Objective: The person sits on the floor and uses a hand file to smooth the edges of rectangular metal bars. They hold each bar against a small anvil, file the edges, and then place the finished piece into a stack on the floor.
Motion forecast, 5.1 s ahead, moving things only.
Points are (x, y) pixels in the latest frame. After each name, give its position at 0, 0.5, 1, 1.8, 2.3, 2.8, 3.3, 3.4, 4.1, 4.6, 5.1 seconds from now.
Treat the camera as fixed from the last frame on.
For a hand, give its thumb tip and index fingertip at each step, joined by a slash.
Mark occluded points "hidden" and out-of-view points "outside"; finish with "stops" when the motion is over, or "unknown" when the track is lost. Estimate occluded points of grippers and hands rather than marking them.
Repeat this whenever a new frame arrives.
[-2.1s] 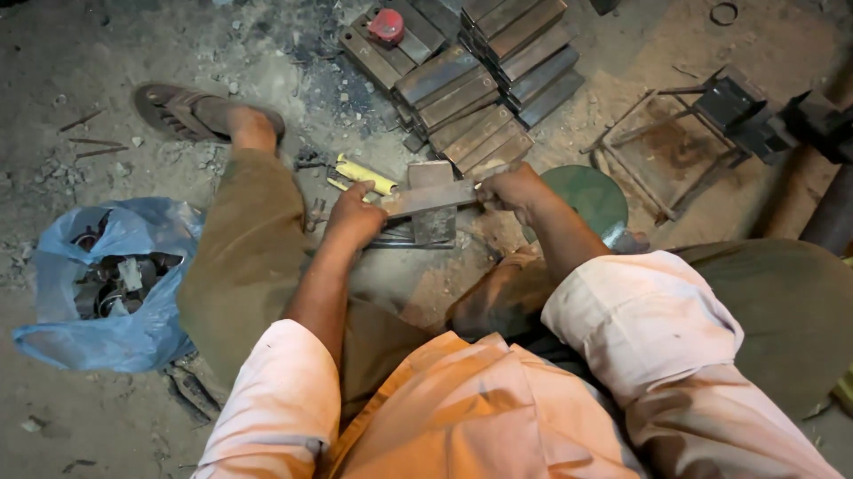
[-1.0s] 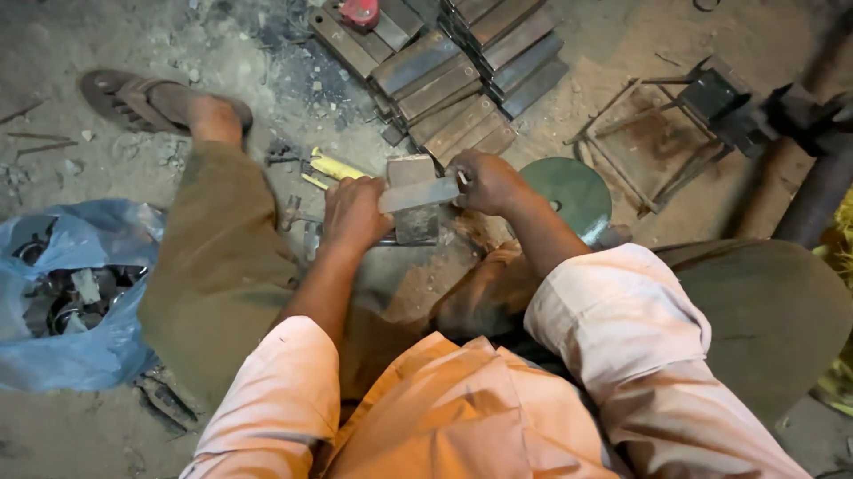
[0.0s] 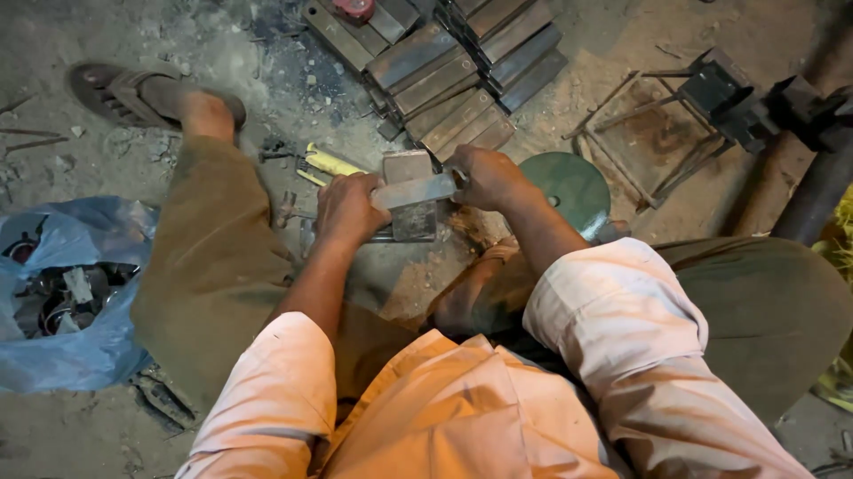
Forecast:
flat metal template bar with hole: (409, 192) (409, 193) (404, 192) (404, 187) (405, 187) (414, 191) (414, 193) (415, 193) (437, 186) stops
left hand: (384, 211)/(380, 187) (385, 211)/(380, 189) (360, 211)/(337, 167) (357, 208)/(347, 177) (361, 210)/(352, 180) (382, 214)/(381, 191) (381, 213)/(380, 192) (382, 213)/(380, 190) (435, 200)/(436, 178) stops
right hand: (456, 197)/(447, 169) (458, 200)/(447, 168) (465, 205)/(464, 183) (461, 195)/(455, 175) (462, 195)/(456, 175) (461, 195)/(451, 168) (460, 201)/(452, 169) (462, 202)/(453, 166) (473, 183)/(471, 175) (465, 179)/(467, 175) (465, 178)/(463, 173)

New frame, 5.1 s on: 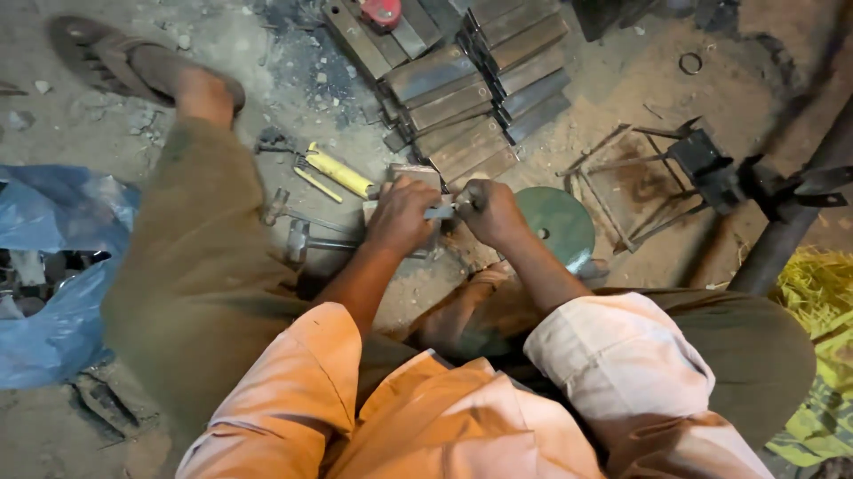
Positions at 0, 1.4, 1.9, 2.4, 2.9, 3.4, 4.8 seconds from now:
thin metal scriber: (464, 204) hidden (470, 200) (470, 197) hidden hidden (452, 186)

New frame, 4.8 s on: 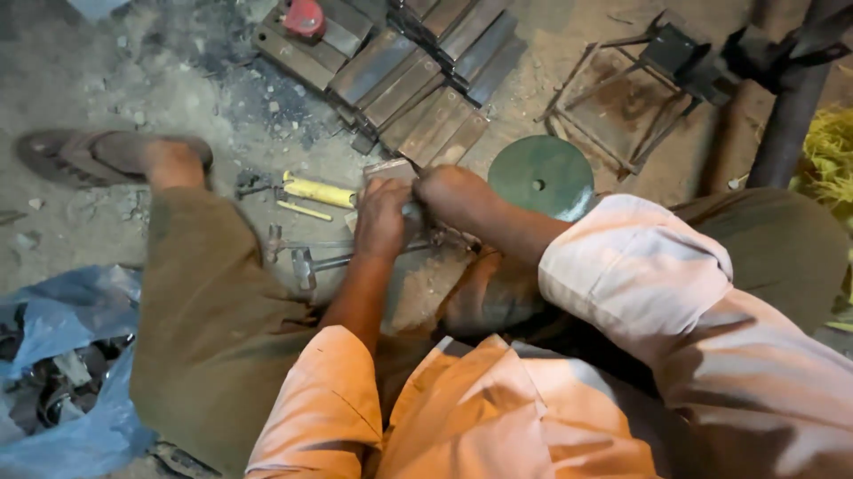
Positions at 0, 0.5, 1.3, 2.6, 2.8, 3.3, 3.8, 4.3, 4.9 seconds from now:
flat metal template bar with hole: (411, 213) (422, 194) (375, 142) (328, 195) (331, 189) (343, 192) (346, 204) (346, 207) (338, 190)
rectangular steel bar: hidden hidden (487, 126) (431, 131) (439, 132) stops
rectangular steel bar: (497, 69) (497, 69) (497, 69) (497, 69) (497, 69) (497, 69) (498, 59) (494, 54) (437, 99)
thin metal scriber: (414, 168) hidden hidden (433, 99) (458, 107) (455, 121) hidden hidden (476, 113)
left hand: (406, 203)/(413, 188) (415, 214)/(416, 190) (382, 161)/(363, 134) (335, 225)/(314, 198) (339, 222)/(318, 193) (348, 225)/(330, 194) (351, 242)/(332, 211) (351, 242)/(333, 211) (349, 218)/(328, 191)
right hand: (428, 198)/(427, 195) (461, 169)/(454, 159) (513, 121)/(506, 101) (451, 119)/(429, 105) (444, 142)/(444, 112) (426, 157)/(444, 122) (470, 50)/(468, 64) (472, 46)/(473, 55) (454, 120)/(459, 119)

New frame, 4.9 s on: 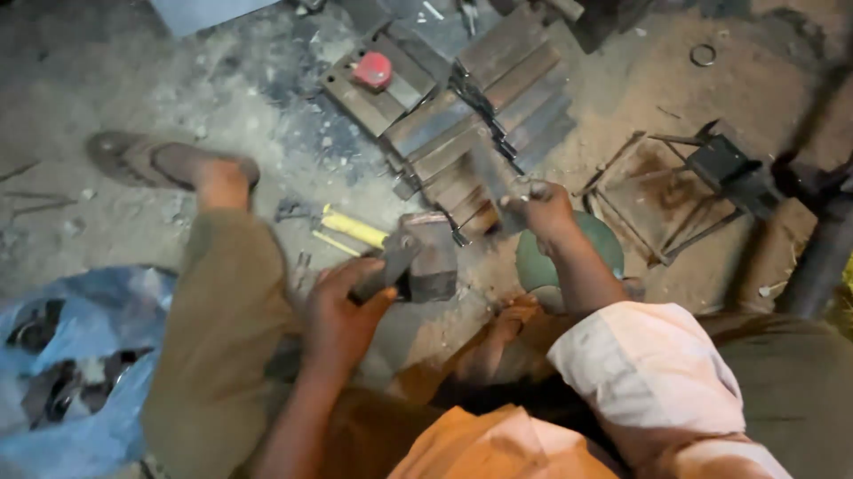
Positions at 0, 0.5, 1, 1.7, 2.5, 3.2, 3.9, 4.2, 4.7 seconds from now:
flat metal template bar with hole: (386, 266) (379, 287) (430, 269) (427, 262) (423, 252) (419, 254) (424, 257) stops
rectangular steel bar: (492, 177) (420, 260) hidden hidden hidden hidden hidden hidden hidden
thin metal scriber: (528, 197) (439, 263) (480, 255) hidden hidden hidden hidden hidden hidden
left hand: (392, 295)/(378, 267) (384, 309)/(374, 279) (415, 280)/(422, 255) (397, 279)/(403, 241) (364, 257)/(357, 232) (375, 272)/(371, 231) (390, 275)/(389, 242) (391, 272)/(391, 240) (391, 277)/(385, 224)
right hand: (505, 200)/(510, 199) (445, 280)/(438, 273) (474, 272)/(471, 234) (465, 274)/(464, 250) (472, 268)/(478, 255) (471, 266)/(478, 245) (472, 272)/(466, 238) (472, 272)/(466, 243) (474, 281)/(481, 244)

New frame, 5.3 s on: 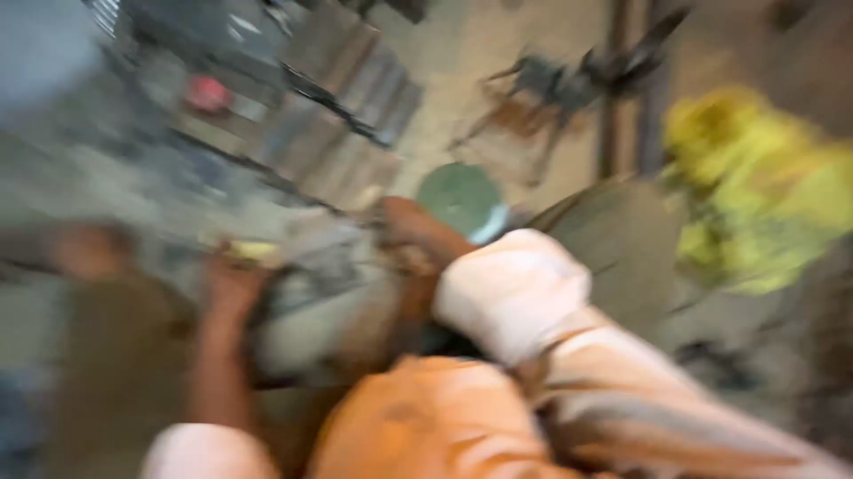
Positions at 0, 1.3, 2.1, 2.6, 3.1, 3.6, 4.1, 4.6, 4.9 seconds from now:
flat metal template bar with hole: (317, 239) (363, 243) (367, 242) (374, 245) (372, 245) (374, 245) (371, 249) (393, 242) (392, 241)
thin metal scriber: hidden hidden (438, 234) hidden hidden hidden (433, 208) (417, 225) (412, 227)
left hand: (274, 265)/(228, 238) (308, 264)/(302, 243) (314, 266)/(307, 240) (350, 273)/(339, 245) (351, 269)/(342, 242) (354, 268)/(343, 241) (369, 267)/(355, 235) (396, 251)/(389, 228) (395, 249)/(388, 224)
right hand: (383, 241)/(380, 223) (409, 232)/(409, 228) (416, 223)/(412, 225) (420, 244)/(410, 217) (414, 244)/(402, 220) (417, 245)/(405, 219) (432, 224)/(422, 208) (419, 228)/(415, 221) (411, 230)/(412, 226)

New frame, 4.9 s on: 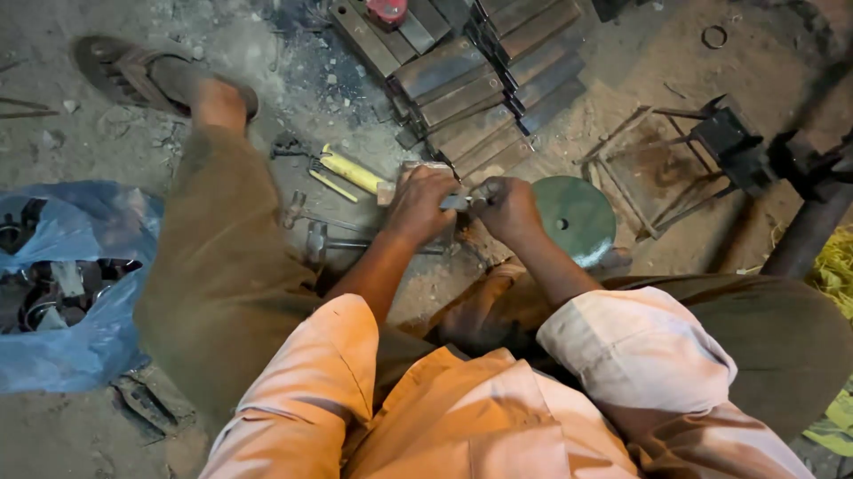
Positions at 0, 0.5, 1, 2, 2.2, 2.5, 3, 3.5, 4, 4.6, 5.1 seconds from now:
thin metal scriber: (477, 198) (480, 192) (473, 193) (480, 185) (482, 184) (483, 182) (490, 190) hidden hidden (496, 199) (549, 158)
left hand: (451, 211)/(456, 184) (452, 208)/(459, 184) (449, 206)/(462, 182) (443, 198)/(447, 140) (441, 197)/(447, 139) (448, 201)/(446, 137) (455, 208)/(449, 141) (446, 202)/(451, 140) (443, 188)/(454, 138) (459, 209)/(453, 139) (437, 217)/(455, 152)
right hand: (476, 201)/(477, 197) (477, 199)/(478, 196) (476, 198)/(474, 191) (471, 196)/(489, 189) (471, 193)/(485, 189) (475, 189)/(481, 192) (477, 194)/(478, 197) (479, 195)/(495, 194) (479, 206)/(473, 199) (480, 201)/(481, 197) (539, 159)/(536, 158)

